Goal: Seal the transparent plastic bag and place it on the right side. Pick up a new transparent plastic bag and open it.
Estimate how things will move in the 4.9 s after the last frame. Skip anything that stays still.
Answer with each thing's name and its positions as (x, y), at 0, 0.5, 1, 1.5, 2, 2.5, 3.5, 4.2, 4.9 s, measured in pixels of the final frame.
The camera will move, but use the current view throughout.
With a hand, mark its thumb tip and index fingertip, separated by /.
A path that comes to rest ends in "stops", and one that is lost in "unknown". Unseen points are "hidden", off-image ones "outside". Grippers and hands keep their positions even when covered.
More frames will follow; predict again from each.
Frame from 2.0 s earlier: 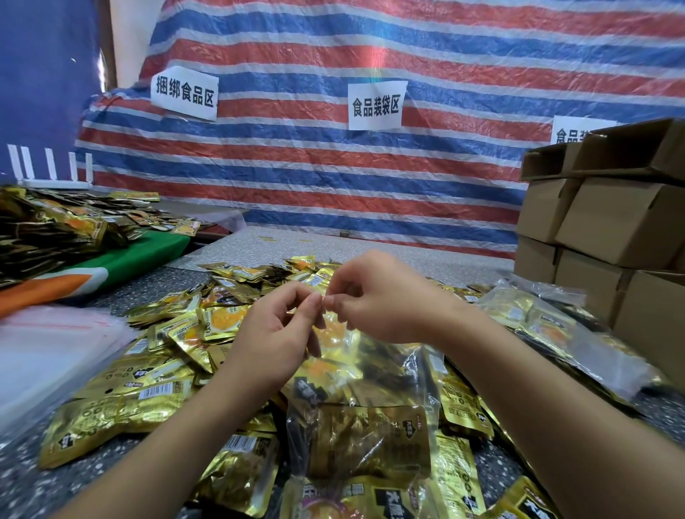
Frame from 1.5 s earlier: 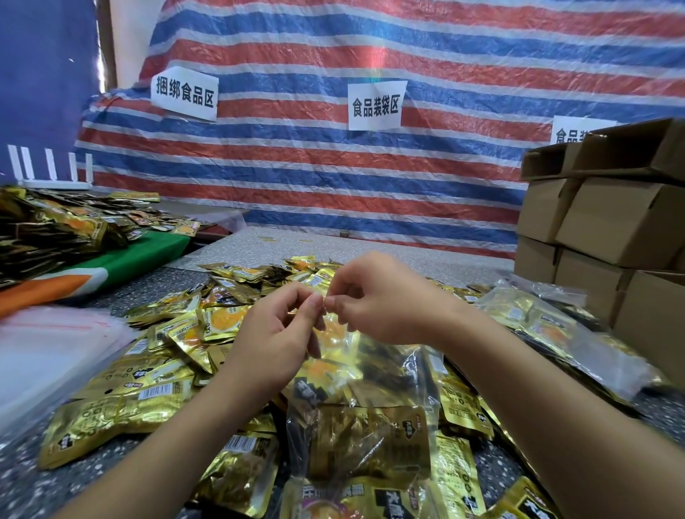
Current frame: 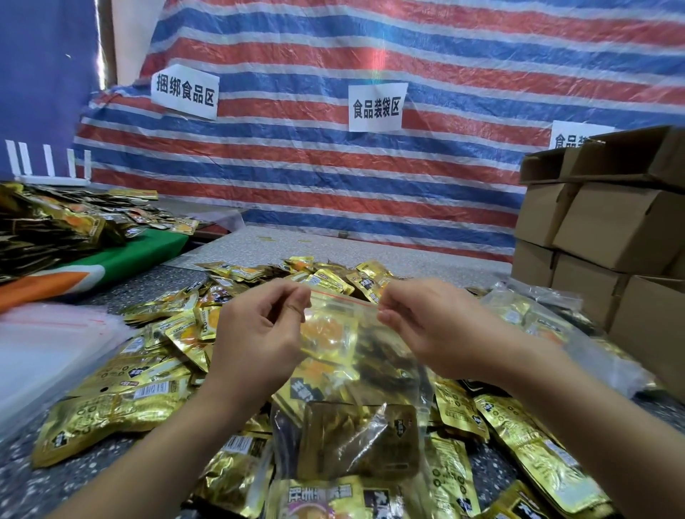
clear zip bag with gold packets: (353, 412) (356, 407) (362, 408) (351, 404) (356, 405) (445, 299) (576, 346) stops
left hand: (304, 286)/(315, 308) (305, 287)/(315, 307) (304, 286)/(313, 303) (299, 279)/(313, 297) (280, 274)/(303, 295) (282, 282)/(298, 290) (314, 312)/(327, 323) (316, 314)/(317, 344) (80, 327)/(58, 334)
right hand: (374, 313)/(387, 325) (422, 320)/(427, 331) (435, 318)/(442, 334) (420, 349)/(413, 360) (361, 456)/(371, 453) (448, 330)/(439, 332) (488, 302)/(470, 306) (413, 333)/(407, 361) (391, 366)/(389, 378)

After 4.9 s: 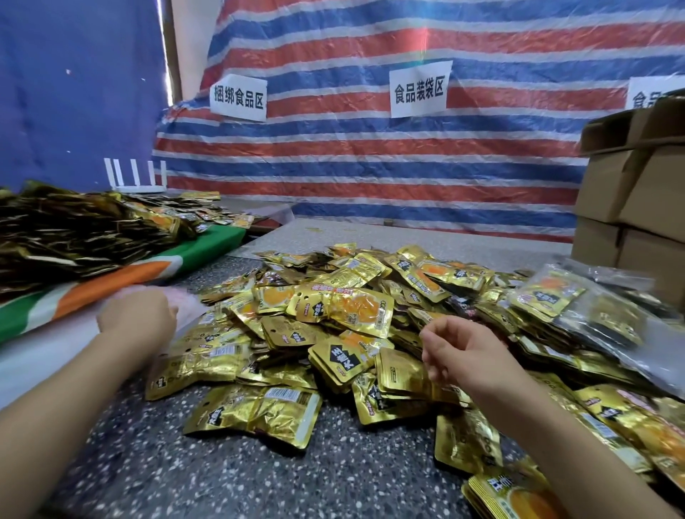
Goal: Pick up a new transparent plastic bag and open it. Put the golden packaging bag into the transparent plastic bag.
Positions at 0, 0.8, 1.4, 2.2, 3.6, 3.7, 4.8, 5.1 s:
clear zip bag with red seal line: (64, 348) (74, 347) (300, 295) (407, 327) (449, 313) (449, 315) (448, 312) (457, 301)
left hand: (169, 303)/(154, 308) (145, 316)/(142, 320) (353, 270)/(367, 262) (424, 337)/(431, 321) (425, 362)/(402, 359) (426, 359)/(410, 357) (431, 343)/(418, 290) (411, 338)/(394, 341)
right hand: (421, 336)/(418, 346) (422, 336)/(419, 347) (436, 315)/(424, 342) (452, 316)/(438, 317) (406, 332)/(399, 342) (405, 336)/(404, 350) (470, 310)/(455, 319) (479, 303)/(471, 316)

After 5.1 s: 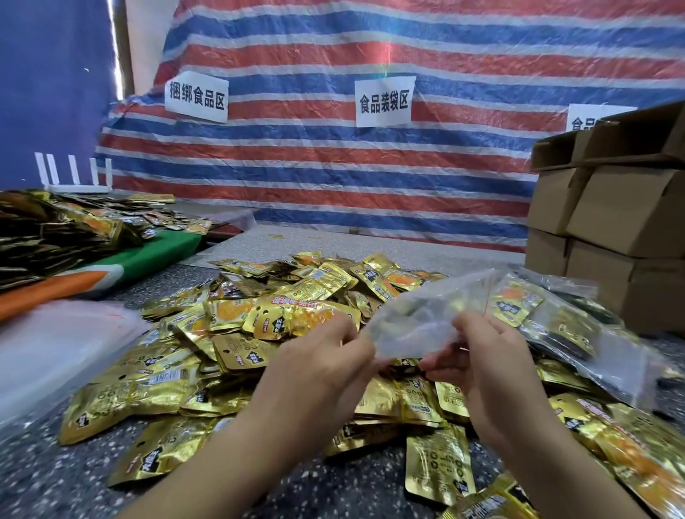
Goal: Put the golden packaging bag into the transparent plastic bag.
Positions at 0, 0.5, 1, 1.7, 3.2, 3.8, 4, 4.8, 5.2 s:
clear zip bag with red seal line: (428, 316) (353, 298) (313, 309) (351, 391) (364, 398) (373, 423) (370, 430) (363, 376) (367, 352)
bundle of golden snack packets: (396, 400) (396, 400) (382, 401) (406, 365) (415, 325) (387, 371) (375, 383) (356, 405) (371, 393)
left hand: (381, 358)/(362, 361) (273, 247)/(277, 307) (238, 241)/(262, 266) (304, 280)/(303, 315) (347, 329)/(352, 319) (360, 346)/(366, 360) (371, 357)/(372, 365) (310, 288)/(332, 307) (307, 269)/(342, 287)
right hand: (450, 317)/(443, 332) (456, 302)/(449, 348) (383, 390)/(372, 363) (407, 335)/(390, 331) (427, 327)/(409, 305) (393, 367)/(369, 347) (382, 378)/(364, 359) (385, 349)/(382, 355) (412, 320)/(393, 327)

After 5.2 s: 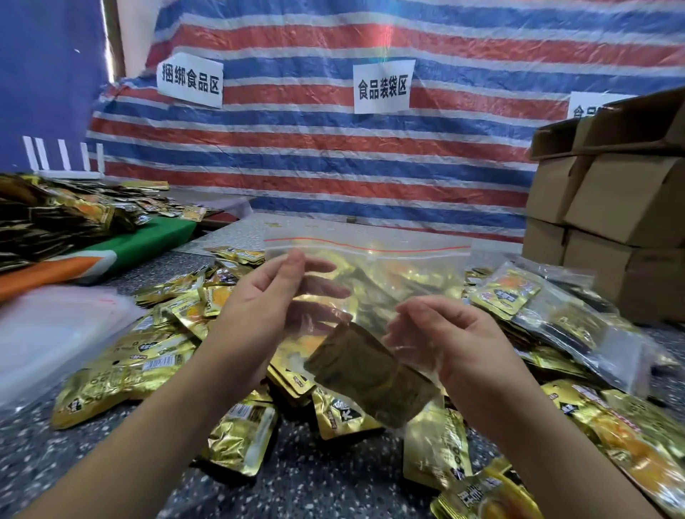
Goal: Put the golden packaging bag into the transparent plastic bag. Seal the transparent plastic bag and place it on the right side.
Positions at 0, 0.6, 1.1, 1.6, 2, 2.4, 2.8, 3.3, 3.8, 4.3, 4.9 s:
clear zip bag with red seal line: (364, 337) (384, 360) (357, 359) (352, 374) (347, 375) (349, 383) (350, 394) (347, 395) (346, 397) (347, 406) (349, 394)
bundle of golden snack packets: (369, 375) (381, 425) (344, 435) (341, 452) (340, 453) (340, 455) (341, 456) (342, 457) (341, 457) (340, 459) (341, 464)
bundle of golden packets with barcode: (457, 377) (457, 377) (457, 377) (441, 361) (458, 343) (475, 317) (494, 275) (442, 275) (395, 314) (377, 360) (362, 357)
left hand: (303, 251)/(339, 270) (373, 338)/(381, 347) (326, 278)/(353, 301) (316, 279)/(336, 296) (314, 279)/(330, 297) (331, 290)/(345, 309) (355, 314)/(356, 325) (355, 314)/(358, 324) (353, 307)/(362, 324) (367, 325)/(373, 342) (332, 287)/(348, 307)
right hand: (411, 305)/(391, 312) (431, 294)/(412, 304) (456, 306)/(458, 338) (400, 381)/(439, 339) (460, 347)/(469, 348) (468, 296)/(466, 299) (497, 279)/(488, 266) (445, 290)/(438, 257) (408, 327)/(395, 300) (386, 346)/(358, 291) (396, 319)/(380, 292)

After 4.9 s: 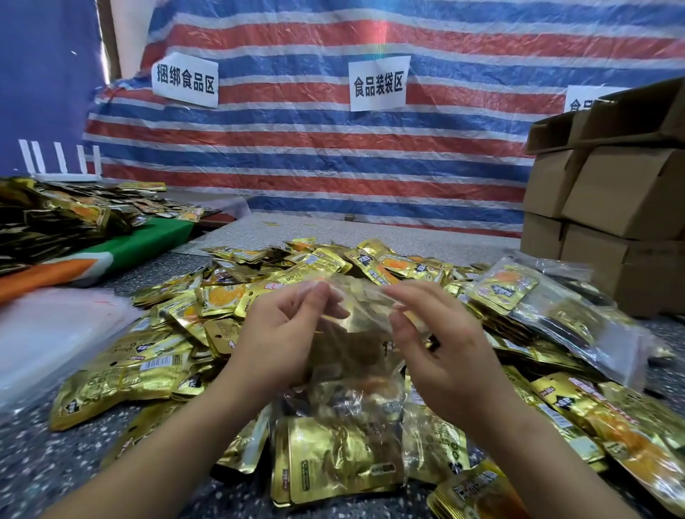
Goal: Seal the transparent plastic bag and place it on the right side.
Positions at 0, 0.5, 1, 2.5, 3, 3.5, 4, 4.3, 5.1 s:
clear zip bag with red seal line: (345, 391) (345, 379) (352, 379) (339, 383) (339, 381) (339, 384) (336, 383) (330, 386) (327, 378)
bundle of golden snack packets: (337, 460) (336, 462) (337, 460) (337, 454) (336, 452) (335, 454) (335, 454) (331, 455) (323, 453)
bundle of golden packets with barcode: (355, 353) (345, 376) (352, 386) (344, 383) (344, 384) (343, 386) (343, 386) (336, 388) (331, 384)
left hand: (326, 284)/(343, 304) (297, 263)/(326, 279) (293, 268)/(322, 279) (293, 268)/(303, 275) (292, 268)/(304, 275) (291, 270)/(302, 279) (291, 264)/(303, 280) (288, 261)/(303, 279) (276, 255)/(289, 275)
right hand: (390, 315)/(374, 288) (392, 314)/(383, 323) (410, 303)/(395, 333) (309, 268)/(318, 277) (299, 269)/(309, 281) (297, 268)/(306, 281) (296, 266)/(304, 281) (293, 268)/(307, 282) (364, 282)/(373, 294)

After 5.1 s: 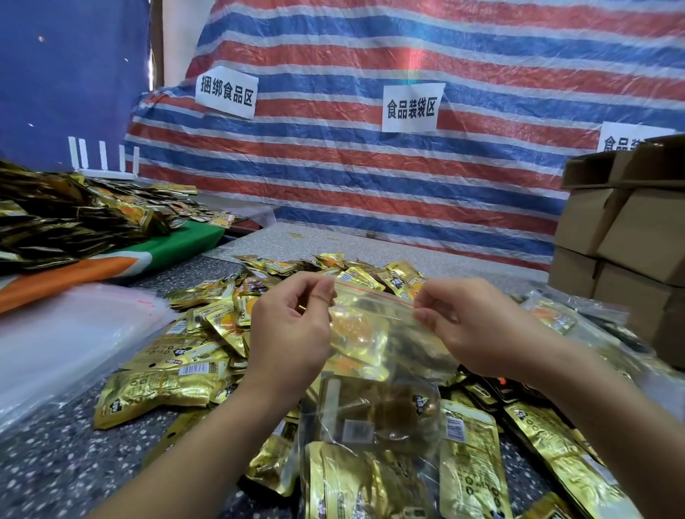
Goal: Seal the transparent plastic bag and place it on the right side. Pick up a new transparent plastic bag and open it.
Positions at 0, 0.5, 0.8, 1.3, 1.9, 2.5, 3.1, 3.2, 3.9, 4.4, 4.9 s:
clear zip bag with red seal line: (377, 407) (384, 405) (385, 404) (391, 403) (396, 411) (396, 395) (636, 295) (640, 359) stops
bundle of golden snack packets: (366, 484) (366, 481) (363, 479) (362, 477) (368, 484) (358, 465) (539, 278) (544, 310) stops
bundle of golden packets with barcode: (379, 412) (380, 408) (380, 407) (386, 409) (388, 421) (387, 401) (604, 287) hidden hidden hidden hidden
left hand: (328, 275)/(340, 297) (327, 273)/(337, 297) (326, 272)/(338, 297) (337, 280)/(350, 298) (368, 355)/(365, 330) (365, 319)/(359, 297) (347, 298)/(337, 284) (348, 301)/(340, 288) (351, 309)/(349, 302) (335, 293)/(347, 333) (314, 258)/(299, 318)
right hand: (410, 310)/(420, 323) (440, 317)/(445, 329) (446, 318)/(450, 329) (453, 316)/(460, 334) (453, 361)/(458, 383) (402, 436)/(393, 403) (562, 300)/(539, 303) (560, 312)/(533, 318) (554, 312)/(544, 319) (517, 331)/(507, 344) (472, 349)/(467, 368)

